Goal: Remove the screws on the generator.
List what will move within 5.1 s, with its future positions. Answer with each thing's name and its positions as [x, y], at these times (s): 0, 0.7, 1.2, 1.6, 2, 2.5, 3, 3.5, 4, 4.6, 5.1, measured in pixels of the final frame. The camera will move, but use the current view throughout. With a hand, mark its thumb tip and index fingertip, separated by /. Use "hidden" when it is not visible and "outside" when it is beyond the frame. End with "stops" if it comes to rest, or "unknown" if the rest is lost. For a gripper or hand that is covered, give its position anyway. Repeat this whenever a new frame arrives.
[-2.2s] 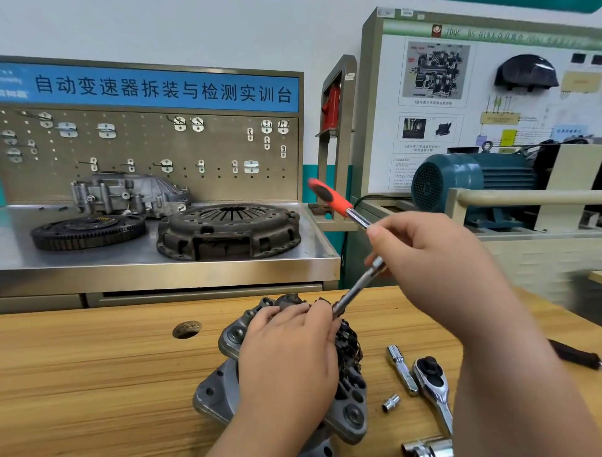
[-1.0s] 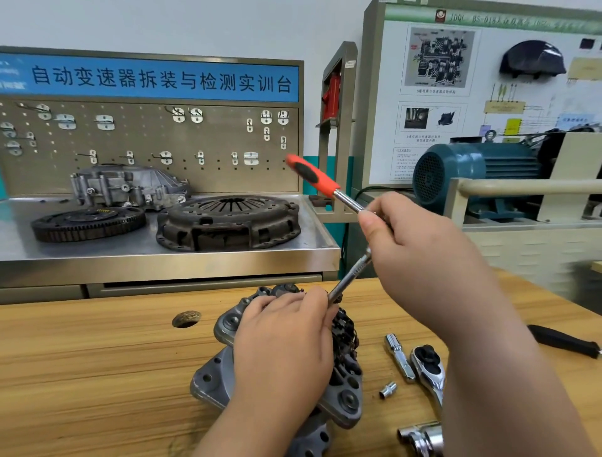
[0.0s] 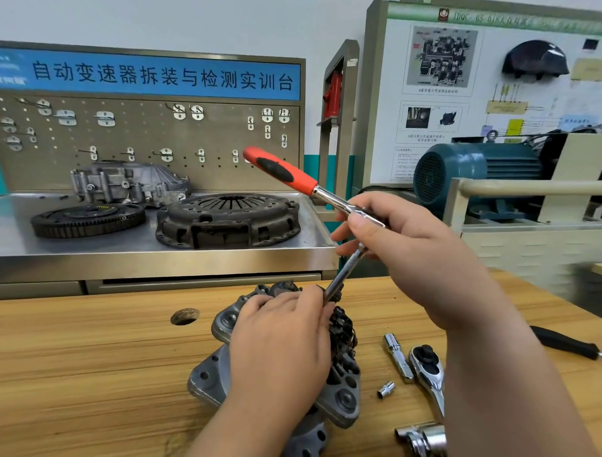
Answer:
red-handled ratchet wrench with extension bar: [325, 195] [367, 211] [363, 208] [319, 202] [332, 194] [343, 197] [351, 203] [352, 200] [351, 198] [336, 196] [345, 196]
right hand: [347, 218]/[333, 228] [372, 206]/[360, 243] [367, 207]/[359, 242] [349, 213]/[327, 231] [348, 200]/[332, 220] [357, 203]/[334, 215] [360, 210]/[344, 230] [369, 209]/[356, 232] [364, 207]/[345, 220] [357, 204]/[337, 217] [361, 205]/[343, 220]

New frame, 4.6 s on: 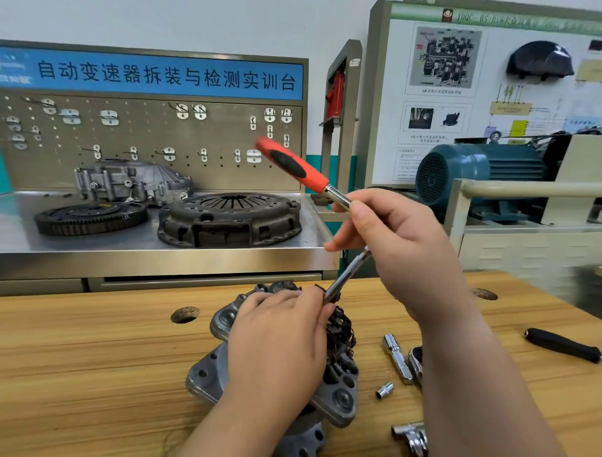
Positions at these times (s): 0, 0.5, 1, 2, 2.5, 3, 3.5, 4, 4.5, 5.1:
red-handled ratchet wrench with extension bar: [335, 195] [344, 196] [342, 200] [346, 201] [346, 203] [349, 203] [346, 201] [349, 200] [353, 199] [342, 194]
right hand: [356, 203]/[336, 216] [360, 205]/[342, 219] [355, 210]/[338, 218] [357, 209]/[339, 216] [356, 208]/[341, 220] [357, 209]/[342, 220] [356, 206]/[341, 221] [358, 203]/[343, 221] [362, 206]/[348, 223] [359, 208]/[348, 226]

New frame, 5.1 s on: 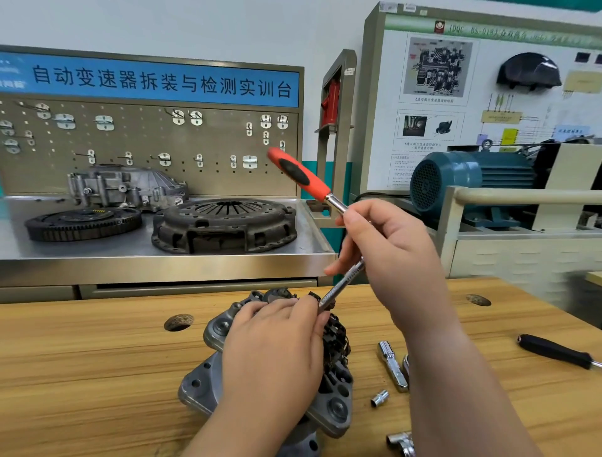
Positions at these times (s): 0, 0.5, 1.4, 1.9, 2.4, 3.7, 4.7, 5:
red-handled ratchet wrench with extension bar: [336, 203] [348, 210] [352, 209] [347, 204] [353, 205] [349, 213] [341, 205] [347, 213]
right hand: [353, 217]/[342, 235] [360, 223]/[341, 229] [359, 221]/[342, 213] [351, 216]/[339, 201] [361, 219]/[347, 201] [356, 223]/[335, 203] [353, 217]/[334, 213] [359, 220]/[343, 226]

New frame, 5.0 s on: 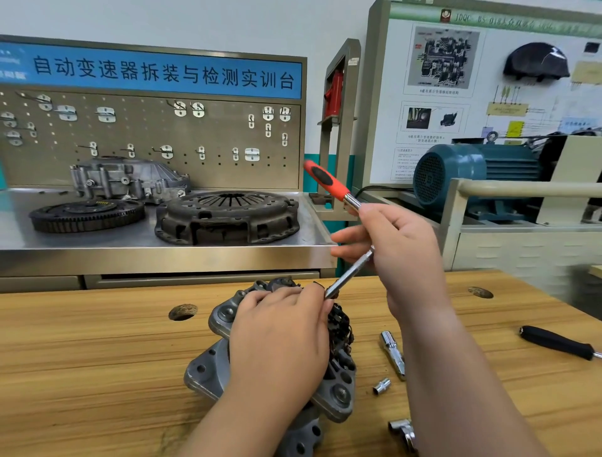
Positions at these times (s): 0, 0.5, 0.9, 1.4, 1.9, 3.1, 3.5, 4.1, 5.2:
red-handled ratchet wrench with extension bar: [352, 202] [357, 208] [349, 197] [365, 201] [348, 194] [347, 193] [354, 198] [354, 198] [346, 196]
right hand: [363, 209]/[347, 214] [367, 213]/[347, 223] [360, 212]/[340, 215] [368, 213]/[343, 207] [358, 205]/[334, 198] [358, 206]/[339, 210] [363, 202]/[340, 202] [363, 204]/[338, 208] [362, 210]/[343, 220]

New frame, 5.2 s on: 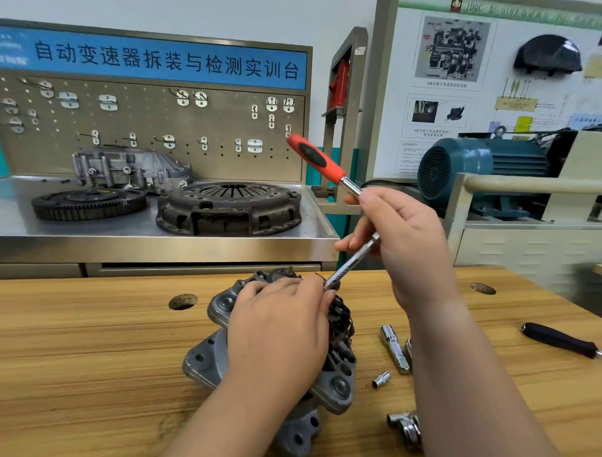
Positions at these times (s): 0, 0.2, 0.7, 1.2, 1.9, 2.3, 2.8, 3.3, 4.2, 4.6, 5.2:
right hand: [366, 200]/[347, 210] [362, 197]/[343, 205] [363, 194]/[342, 206] [359, 197]/[343, 209] [371, 197]/[347, 201] [364, 201]/[347, 216] [359, 193]/[342, 205] [353, 195]/[328, 182] [357, 190]/[334, 187] [361, 189]/[344, 179] [356, 185]/[341, 170]

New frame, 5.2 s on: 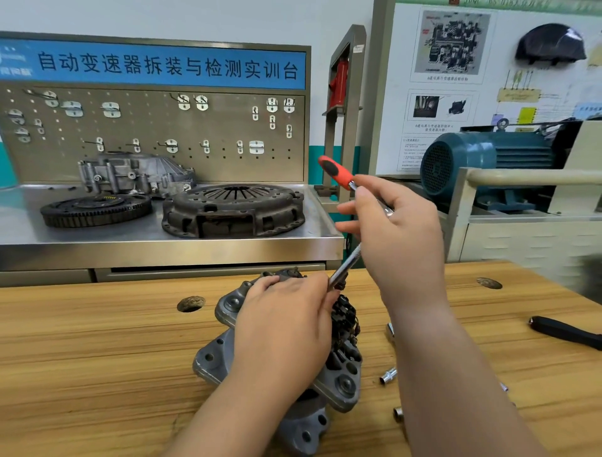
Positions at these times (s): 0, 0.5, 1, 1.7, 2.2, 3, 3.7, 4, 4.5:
red-handled ratchet wrench with extension bar: [354, 186] [351, 187] [348, 184] [319, 184] [329, 184] [347, 185] [337, 187] [356, 189] [353, 186]
right hand: [358, 185]/[342, 171] [359, 185]/[346, 177] [352, 183]/[337, 174] [340, 190]/[315, 176] [349, 189]/[325, 177] [357, 185]/[336, 182] [350, 189]/[338, 179] [367, 186]/[348, 189] [361, 189]/[339, 195]

